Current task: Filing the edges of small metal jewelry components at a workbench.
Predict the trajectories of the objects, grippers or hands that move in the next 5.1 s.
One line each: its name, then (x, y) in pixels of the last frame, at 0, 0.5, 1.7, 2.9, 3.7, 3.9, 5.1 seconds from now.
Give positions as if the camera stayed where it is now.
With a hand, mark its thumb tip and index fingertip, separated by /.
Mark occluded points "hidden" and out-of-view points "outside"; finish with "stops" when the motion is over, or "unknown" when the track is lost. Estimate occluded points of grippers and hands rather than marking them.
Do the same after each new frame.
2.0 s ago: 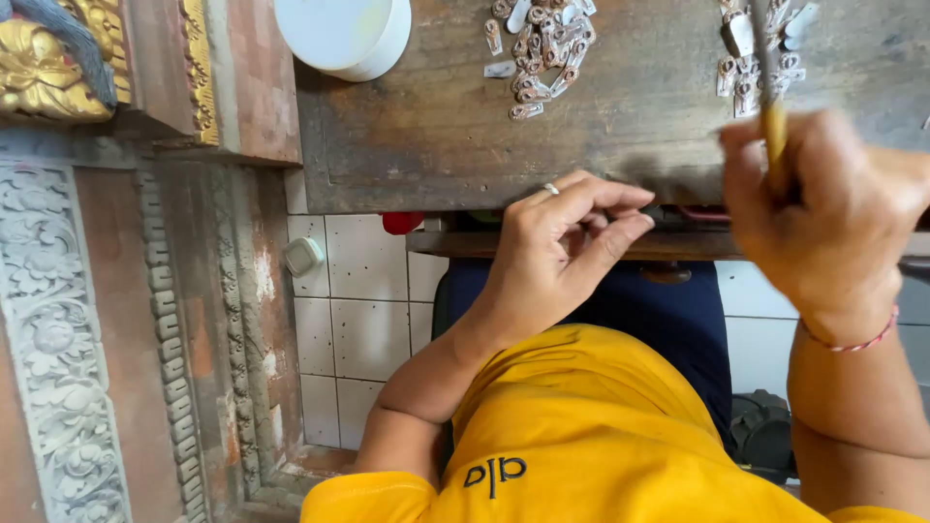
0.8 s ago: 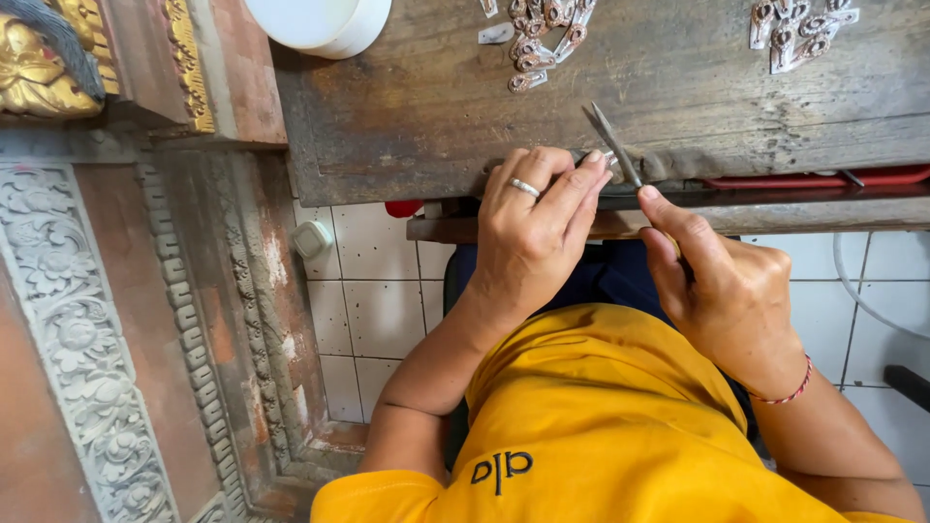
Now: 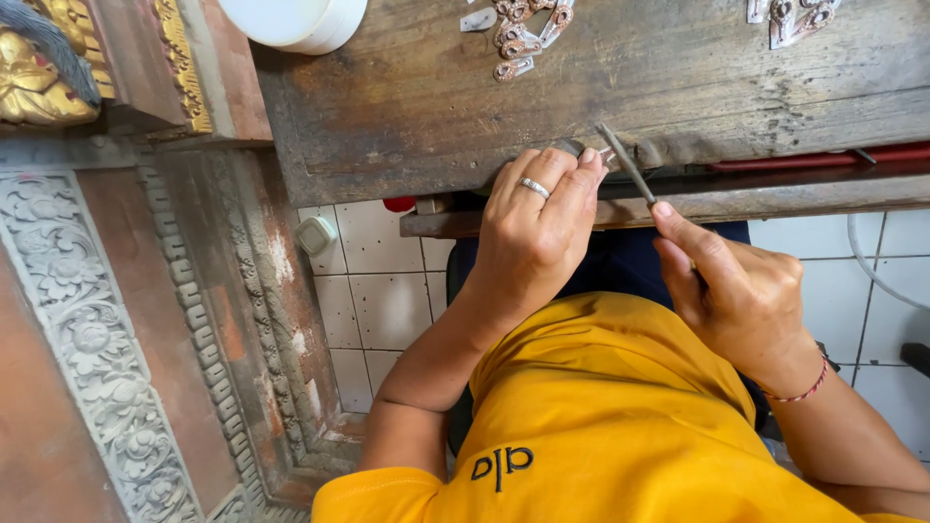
needle file with wooden handle: (650, 199) (622, 180) (668, 186) (658, 179) (659, 202) (652, 224) (629, 181)
left hand: (595, 164)/(595, 170) (592, 163)/(596, 169) (597, 166)/(598, 179) (599, 165)/(592, 193) (600, 163)/(594, 195) (599, 161)/(594, 193) (608, 166)/(607, 190)
right hand: (673, 236)/(663, 211) (647, 221)/(633, 195) (684, 234)/(679, 202) (673, 229)/(668, 192) (674, 246)/(669, 212) (672, 266)/(664, 237) (649, 225)/(637, 195)

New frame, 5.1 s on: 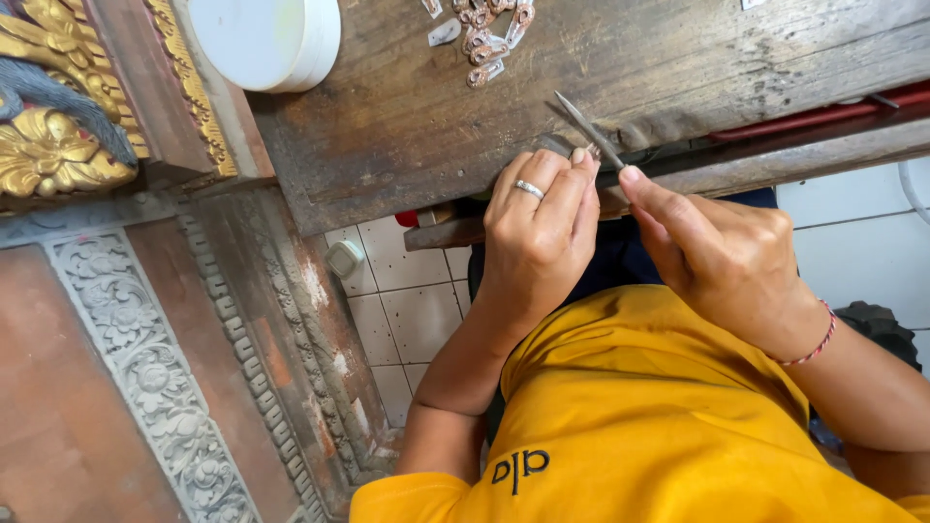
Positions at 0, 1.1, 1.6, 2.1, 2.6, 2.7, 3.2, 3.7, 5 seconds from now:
needle file with wooden handle: (620, 166) (621, 170) (664, 207) (639, 185) (657, 199) (637, 184) (628, 183) (677, 161) (665, 200)
left hand: (585, 155)/(589, 178) (586, 154)/(588, 182) (586, 158)/(586, 183) (584, 157)/(583, 189) (585, 155)/(586, 193) (586, 154)/(589, 184) (585, 157)/(587, 184) (587, 156)/(590, 176) (588, 160)/(583, 200)
right hand: (647, 207)/(630, 178) (649, 212)/(632, 184) (687, 243)/(674, 216) (668, 219)/(648, 194) (685, 231)/(667, 206) (669, 218)/(647, 195) (659, 215)/(636, 190) (699, 207)/(691, 173) (689, 232)/(678, 211)

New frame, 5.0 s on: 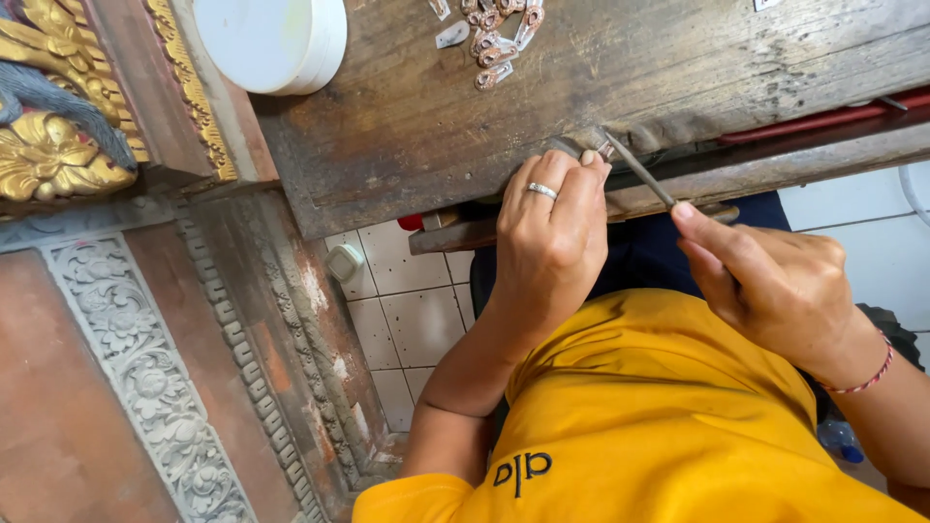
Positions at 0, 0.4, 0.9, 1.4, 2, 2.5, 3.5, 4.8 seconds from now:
needle file with wooden handle: (670, 202) (622, 153) (674, 202) (637, 171) (676, 204) (637, 178) (661, 205) (666, 215)
left hand: (595, 161)/(590, 202) (595, 155)/(598, 186) (598, 163)/(595, 188) (595, 161)/(597, 191) (594, 164)/(595, 188) (597, 161)/(601, 184) (594, 164)/(593, 196) (593, 161)/(593, 196)
right hand: (695, 234)/(684, 213) (656, 195)/(635, 165) (698, 237)/(684, 210) (672, 210)/(644, 182) (702, 235)/(688, 212) (673, 213)/(644, 187) (687, 239)/(672, 216) (689, 260)/(675, 224)

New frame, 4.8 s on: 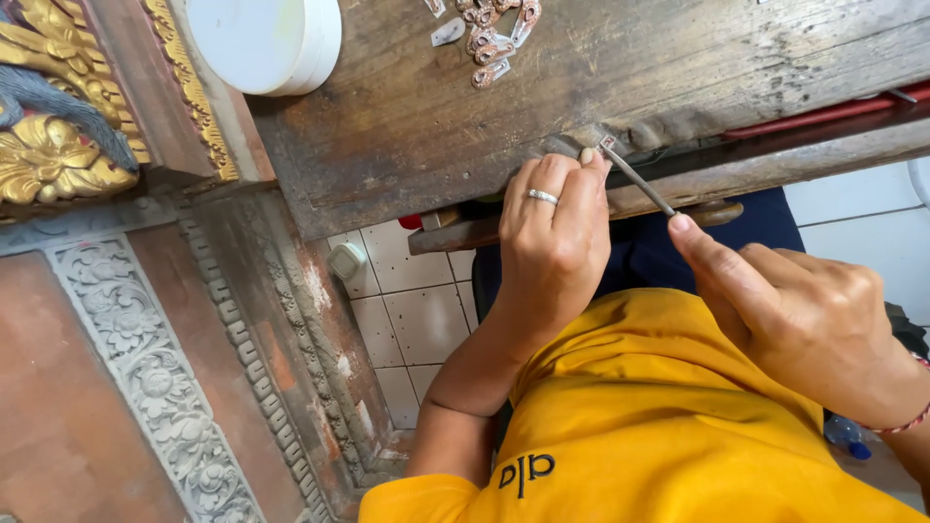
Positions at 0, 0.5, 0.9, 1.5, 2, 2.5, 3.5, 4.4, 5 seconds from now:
needle file with wooden handle: (670, 212) (674, 201) (679, 208) (650, 160) (657, 210) (659, 208) (654, 210) (678, 124) outside
small metal jewelry piece: (604, 144) (604, 147) (605, 147) (591, 137) (601, 138) (599, 138) (599, 139) (591, 125) (564, 61)
left hand: (595, 159)/(595, 195) (596, 163)/(599, 183) (600, 163)/(593, 187) (588, 151)/(582, 179) (593, 153)/(588, 184) (590, 152)/(583, 187) (592, 151)/(588, 185) (591, 138)/(581, 143) (570, 77)/(557, 54)
right hand: (694, 258)/(680, 221) (702, 247)/(687, 212) (707, 257)/(691, 219) (674, 211)/(667, 170) (682, 257)/(669, 218) (682, 264)/(669, 219) (687, 272)/(666, 221) (706, 180)/(701, 129) (905, 32)/outside

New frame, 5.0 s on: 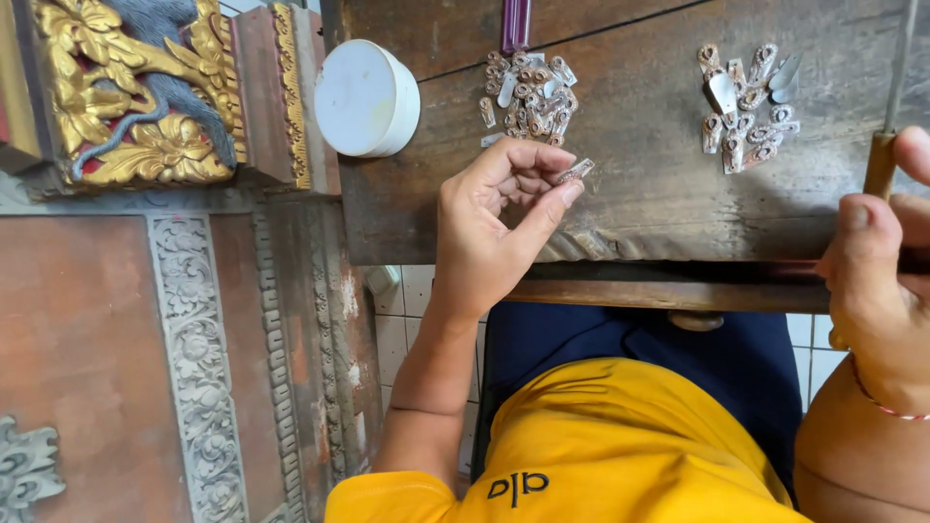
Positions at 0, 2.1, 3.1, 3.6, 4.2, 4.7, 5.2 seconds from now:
needle file with wooden handle: (885, 135) (914, 105) (713, 253) (682, 260) (665, 229) (640, 258) (640, 269)
small metal jewelry piece: (575, 171) hidden (537, 138) stops
small metal jewelry piece: hidden hidden (602, 298) (619, 303) (608, 280) (591, 242) (587, 241)
left hand: (575, 186)/(568, 168) (674, 127)/(656, 133) (593, 323)/(593, 321) (600, 323)/(607, 315) (585, 288)/(584, 276) (581, 246)/(586, 240) (582, 243)/(580, 248)
right hand: (865, 200)/(901, 145) (901, 158)/outside (666, 285)/(668, 258) (639, 294)/(646, 284) (641, 272)/(640, 284) (655, 303)/(646, 274) (654, 313)/(647, 283)

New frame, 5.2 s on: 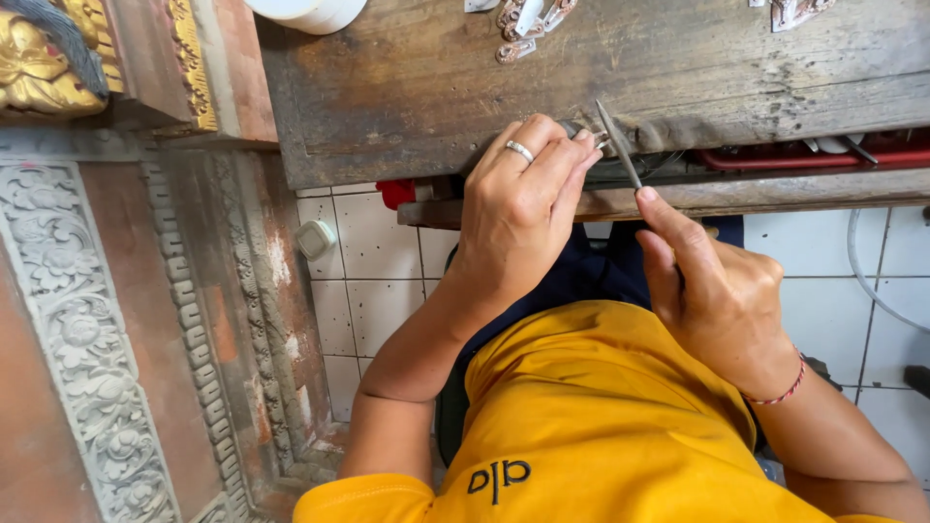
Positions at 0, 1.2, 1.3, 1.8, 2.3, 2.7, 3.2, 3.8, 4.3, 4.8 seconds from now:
needle file with wooden handle: (638, 185) (631, 165) (651, 176) (615, 161) (616, 159) (615, 168) (611, 161) (628, 202) (637, 208) (641, 200)
small metal jewelry piece: (599, 141) (602, 132) (608, 127) (612, 131) (614, 126) (614, 135) stops
left hand: (591, 143)/(589, 151) (588, 134)/(580, 169) (585, 135)/(579, 170) (585, 148)/(579, 174) (595, 141)/(588, 161) (597, 139)/(585, 166) (577, 148)/(575, 170) (576, 153)/(578, 172) stops
right hand: (653, 234)/(648, 199) (653, 214)/(644, 176) (666, 227)/(659, 189) (638, 214)/(622, 177) (638, 212)/(620, 174) (639, 217)/(623, 183) (637, 211)/(620, 179) (648, 247)/(634, 210) (649, 252)/(641, 216) (652, 252)/(651, 210)

